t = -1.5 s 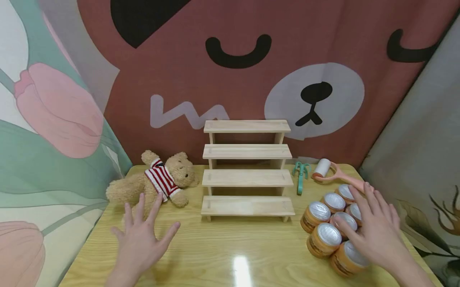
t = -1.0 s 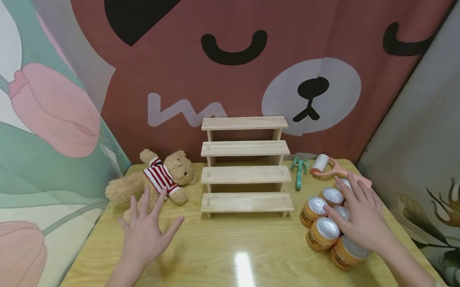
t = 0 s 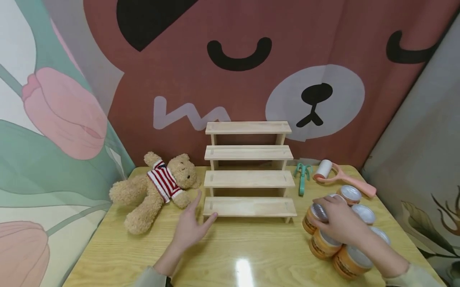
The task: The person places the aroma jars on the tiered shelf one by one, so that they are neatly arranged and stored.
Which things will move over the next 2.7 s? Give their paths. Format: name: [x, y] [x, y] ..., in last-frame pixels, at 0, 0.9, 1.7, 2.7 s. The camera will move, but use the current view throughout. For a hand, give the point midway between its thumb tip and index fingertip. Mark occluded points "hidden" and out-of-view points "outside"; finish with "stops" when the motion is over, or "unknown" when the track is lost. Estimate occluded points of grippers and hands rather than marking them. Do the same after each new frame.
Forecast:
orange aroma jar with silver lid: [314, 218] [315, 201] [300, 158] [246, 121]
right hand: [312, 212] [314, 194] [301, 149] [248, 112]

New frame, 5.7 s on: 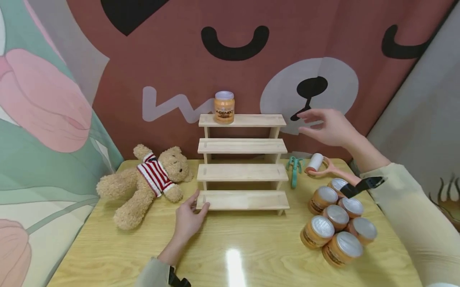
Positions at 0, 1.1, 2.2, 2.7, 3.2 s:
orange aroma jar with silver lid: [323, 200] [323, 200] [319, 197] [320, 168] [306, 142]

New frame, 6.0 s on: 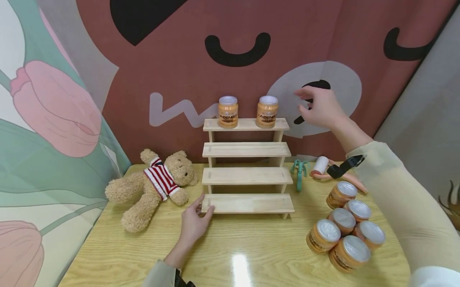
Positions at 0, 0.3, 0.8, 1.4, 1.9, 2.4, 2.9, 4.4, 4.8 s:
orange aroma jar with silver lid: [341, 195] [341, 195] [341, 195] [341, 195] [340, 196] [340, 195] [336, 186] [271, 139] [250, 140]

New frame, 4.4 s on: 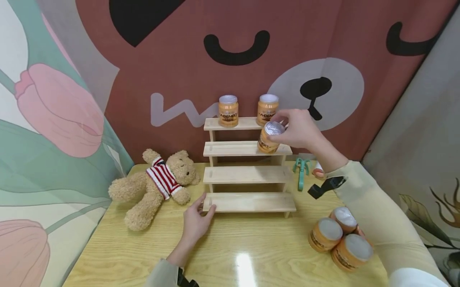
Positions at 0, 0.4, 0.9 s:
orange aroma jar with silver lid: [270, 138] [250, 139] [235, 139]
right hand: [272, 131] [250, 133] [235, 133]

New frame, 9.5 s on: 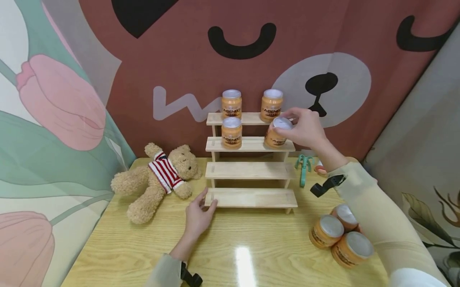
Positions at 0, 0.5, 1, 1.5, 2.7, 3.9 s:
right hand: [280, 124] [274, 123] [273, 122] [274, 121] [314, 172] [320, 229]

